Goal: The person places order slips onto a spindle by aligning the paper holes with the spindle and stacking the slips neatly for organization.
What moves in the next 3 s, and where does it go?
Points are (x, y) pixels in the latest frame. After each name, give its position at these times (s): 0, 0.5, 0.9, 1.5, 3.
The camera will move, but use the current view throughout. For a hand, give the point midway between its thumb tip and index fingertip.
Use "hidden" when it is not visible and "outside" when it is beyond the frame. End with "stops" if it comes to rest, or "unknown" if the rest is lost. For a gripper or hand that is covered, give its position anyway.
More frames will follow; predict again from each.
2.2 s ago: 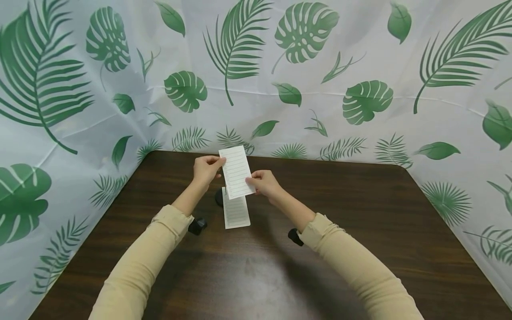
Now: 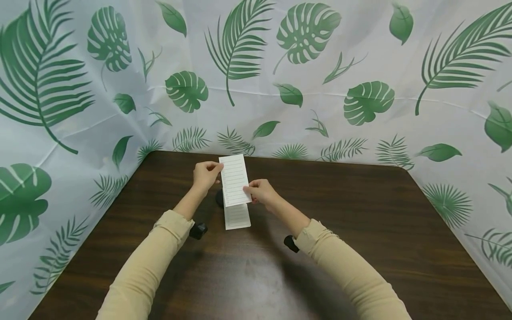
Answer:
white lined order slip: (235, 180) (236, 186) (235, 192) (236, 199) (236, 208)
left hand: (232, 165) (233, 172) (233, 178) (233, 184) (233, 191)
right hand: (253, 190) (253, 196) (252, 201) (256, 209) (256, 219)

